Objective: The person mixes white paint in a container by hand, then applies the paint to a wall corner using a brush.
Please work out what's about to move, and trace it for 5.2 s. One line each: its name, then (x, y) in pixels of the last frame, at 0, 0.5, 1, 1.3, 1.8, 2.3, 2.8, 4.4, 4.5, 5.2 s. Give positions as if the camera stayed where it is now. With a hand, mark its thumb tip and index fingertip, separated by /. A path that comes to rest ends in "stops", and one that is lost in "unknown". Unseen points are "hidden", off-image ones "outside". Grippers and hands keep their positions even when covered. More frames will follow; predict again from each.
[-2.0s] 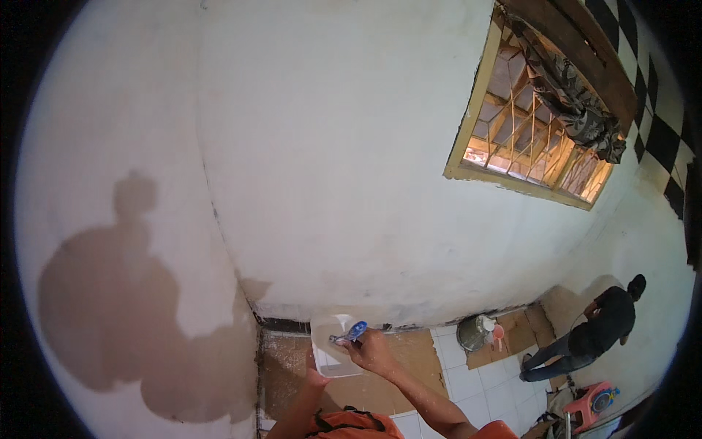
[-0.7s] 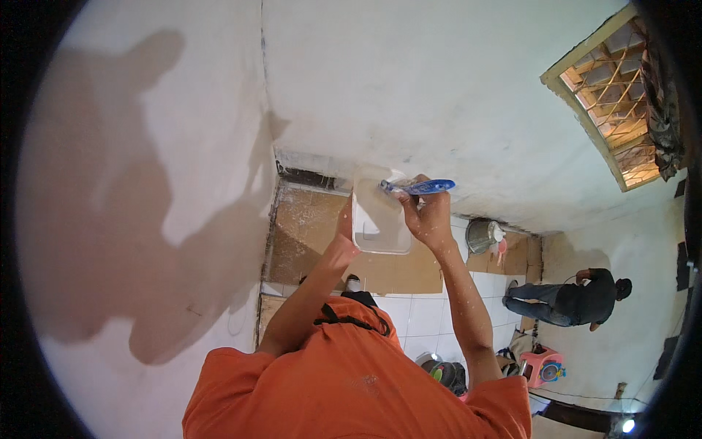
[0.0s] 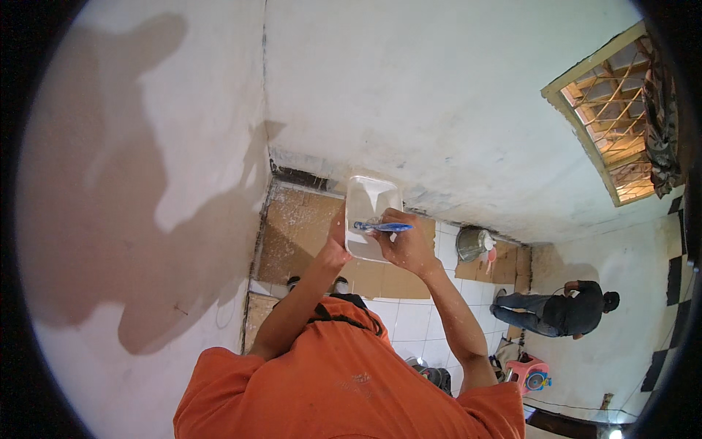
white plastic paint container: (373, 217) (374, 223) (374, 223) (369, 226) (371, 223) (366, 232) (363, 228) (357, 235) (358, 236) (360, 228)
blue-handled paintbrush: (378, 227) (397, 206) (378, 227) (388, 211) (375, 231) (382, 212) (372, 235) (366, 236) (365, 233) (386, 238)
left hand: (347, 199)/(369, 196) (349, 199)/(376, 200) (347, 202)/(371, 203) (345, 202)/(373, 202) (341, 200)/(371, 201) (344, 207)/(369, 209) (336, 205)/(366, 206) (330, 215)/(357, 214) (330, 215)/(356, 214) (335, 209)/(358, 206)
right hand: (375, 232)/(381, 231) (388, 214)/(393, 214) (378, 231)/(382, 230) (383, 220)/(384, 215) (374, 233)/(373, 225) (381, 215)/(382, 210) (372, 241)/(370, 229) (366, 242)/(364, 232) (366, 239)/(365, 229) (380, 238)/(382, 241)

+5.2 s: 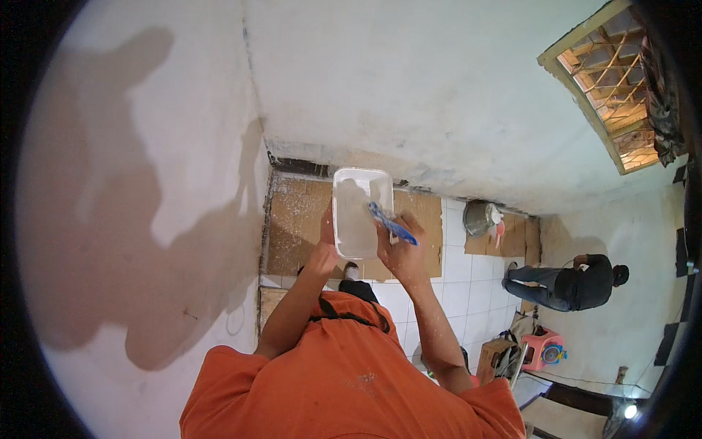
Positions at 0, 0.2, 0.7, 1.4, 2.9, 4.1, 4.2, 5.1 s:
blue-handled paintbrush: (388, 222) (381, 198) (399, 195) (403, 189) (407, 204) (379, 188) (384, 197) (398, 200)
right hand: (381, 222)/(384, 226) (380, 202)/(384, 202) (390, 202)/(397, 203) (389, 196)/(398, 201) (388, 208)/(390, 204) (379, 195)/(383, 195) (380, 200)/(385, 200) (398, 204)/(398, 199)

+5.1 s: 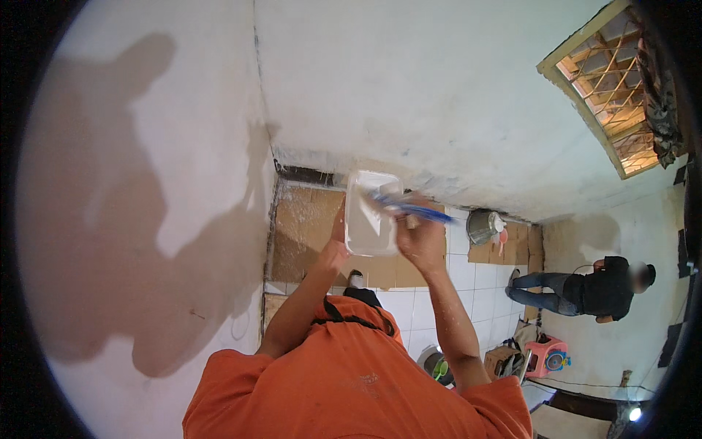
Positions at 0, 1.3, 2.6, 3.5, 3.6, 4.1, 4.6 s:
white plastic paint container: (373, 213) (358, 211) (353, 237) (326, 252) (319, 251) (298, 247) (294, 242)
blue-handled paintbrush: (406, 206) (384, 210) (389, 259) (362, 266) (359, 266) (314, 257) (308, 249)
left hand: (346, 196)/(376, 195) (333, 218)/(352, 200) (335, 255)/(348, 237) (308, 269)/(320, 249) (294, 272)/(308, 250) (274, 256)/(288, 243) (275, 246)/(285, 238)
right hand: (406, 210)/(406, 205) (385, 213)/(385, 207) (384, 261)/(382, 259) (360, 270)/(356, 264) (349, 268)/(345, 262) (311, 259)/(310, 254) (306, 249)/(304, 244)

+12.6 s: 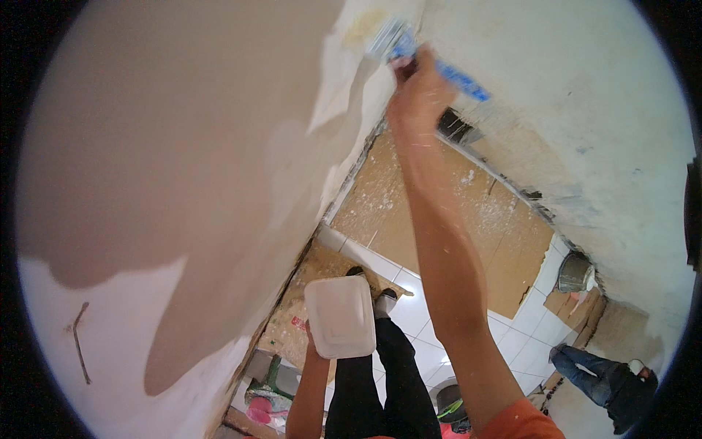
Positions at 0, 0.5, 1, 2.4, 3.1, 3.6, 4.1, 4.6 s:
white plastic paint container: hidden (356, 305) (398, 286) (353, 267) (320, 319) (314, 317) (323, 323) (324, 323)
blue-handled paintbrush: (422, 59) (465, 252) (426, 306) (399, 292) (379, 143) (370, 157) (390, 93) (425, 59)
right hand: (428, 54)/(424, 57) (472, 246)/(466, 249) (412, 307)/(419, 306) (388, 283)/(387, 284) (381, 135)/(380, 141) (373, 144)/(368, 152) (398, 84)/(395, 86) (437, 53)/(431, 54)

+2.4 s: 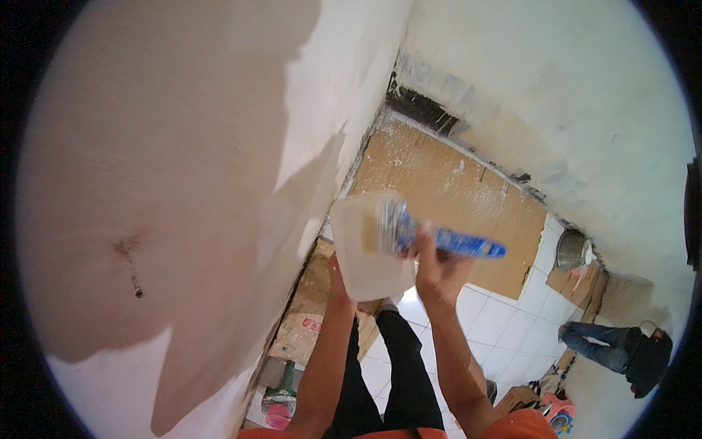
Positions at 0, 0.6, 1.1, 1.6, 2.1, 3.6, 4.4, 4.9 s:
white plastic paint container: (371, 248) (341, 306) (335, 305) (343, 311) (345, 311) (326, 326) (343, 321) (371, 286)
blue-handled paintbrush: (428, 236) (391, 128) (384, 140) (398, 85) (425, 56) (370, 160) (397, 171) (393, 327)
left hand: (343, 250)/(359, 240) (311, 309)/(326, 297) (306, 309)/(322, 297) (310, 313)/(328, 300) (312, 311)/(329, 299) (301, 322)/(315, 311) (314, 320)/(328, 308) (337, 288)/(352, 276)
right hand: (418, 229)/(417, 232) (392, 121)/(391, 126) (386, 129)/(382, 136) (404, 77)/(402, 79) (434, 51)/(429, 52) (371, 151)/(368, 161) (405, 156)/(394, 170) (378, 325)/(386, 323)

